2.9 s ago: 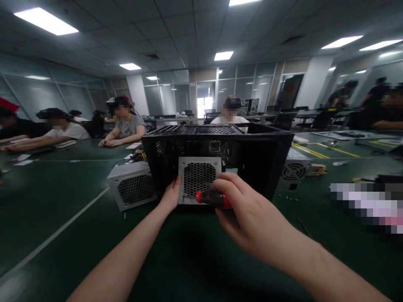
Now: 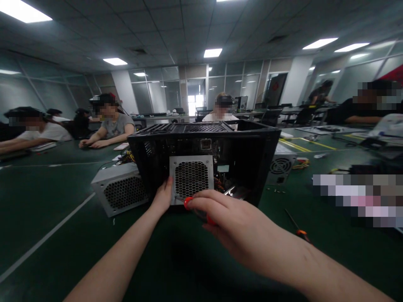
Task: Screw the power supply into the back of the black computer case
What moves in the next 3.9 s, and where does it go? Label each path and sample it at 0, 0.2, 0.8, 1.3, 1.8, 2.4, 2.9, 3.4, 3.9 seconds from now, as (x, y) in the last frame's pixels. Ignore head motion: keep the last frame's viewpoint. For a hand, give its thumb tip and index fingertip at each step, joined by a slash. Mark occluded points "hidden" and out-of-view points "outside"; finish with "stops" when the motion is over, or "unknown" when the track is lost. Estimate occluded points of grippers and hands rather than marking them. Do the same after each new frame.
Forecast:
red and black screwdriver: (193, 206) (194, 205) (203, 201) (189, 209) (182, 220) (198, 208) (185, 219) (182, 221) (191, 209)
right hand: (210, 222)/(186, 208) (209, 222)/(187, 208) (202, 200)/(218, 202) (188, 240)/(194, 232) (204, 252)/(178, 259) (202, 205)/(203, 203) (193, 261)/(180, 255) (181, 274)/(172, 262) (204, 223)/(189, 203)

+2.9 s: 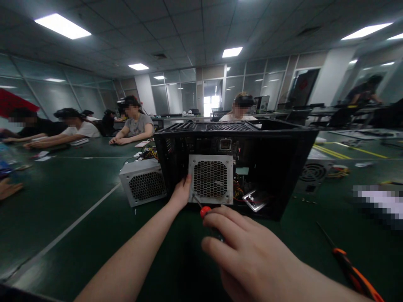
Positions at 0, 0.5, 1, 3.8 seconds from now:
red and black screwdriver: (208, 216) (205, 218) (216, 207) (212, 207)
right hand: (217, 260)/(204, 251) (204, 270)/(195, 257) (230, 223)/(214, 201) (248, 231)/(218, 233)

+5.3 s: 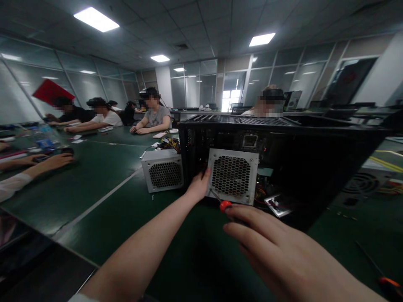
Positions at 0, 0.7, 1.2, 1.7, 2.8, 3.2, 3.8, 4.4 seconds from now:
red and black screwdriver: (227, 208) (249, 201) (236, 206) (232, 209) (236, 202) (243, 204) stops
right hand: (258, 239)/(224, 228) (255, 202)/(259, 186) (265, 232)/(235, 222) (273, 235)/(235, 230) (264, 225)/(237, 214) (260, 216)/(248, 203) (271, 220)/(244, 203) (271, 222)/(244, 209)

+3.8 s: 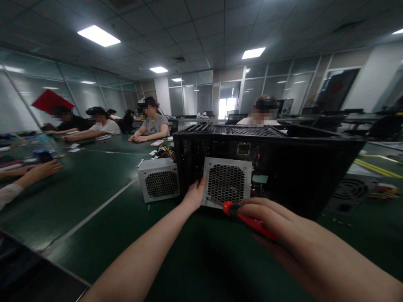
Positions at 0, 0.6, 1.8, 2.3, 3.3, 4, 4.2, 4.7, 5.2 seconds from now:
red and black screwdriver: (237, 211) (236, 214) (243, 208) (235, 214) (243, 209) (237, 208) (238, 208) (243, 211) (244, 207)
right hand: (260, 229)/(235, 213) (260, 231)/(235, 219) (254, 220)/(247, 190) (258, 233)/(233, 220) (253, 211)/(263, 213) (257, 222)/(240, 212) (257, 221)/(244, 213) (267, 224)/(243, 196) unknown

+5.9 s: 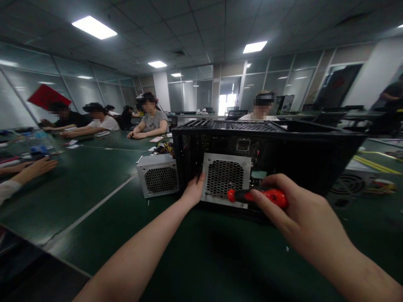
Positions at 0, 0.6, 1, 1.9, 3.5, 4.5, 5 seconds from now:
red and black screwdriver: (244, 196) (222, 213) (227, 213) (243, 206) (235, 212) (239, 201) (241, 205)
right hand: (252, 190)/(259, 188) (260, 251)/(222, 229) (252, 242)/(223, 226) (259, 226)/(241, 194) (246, 232)/(234, 214) (273, 221)/(239, 209) (245, 207)/(245, 204)

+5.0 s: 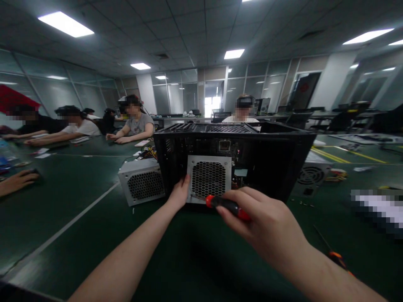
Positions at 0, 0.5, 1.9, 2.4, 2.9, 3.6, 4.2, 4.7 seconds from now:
red and black screwdriver: (219, 203) (219, 205) (206, 215) (215, 208) (216, 200) (221, 198) (214, 209) (219, 204)
right hand: (222, 205)/(223, 201) (232, 225)/(213, 190) (230, 243)/(198, 222) (225, 226)/(215, 210) (224, 204)/(221, 199) (228, 203)/(227, 192) (242, 232)/(208, 209) (222, 210)/(227, 203)

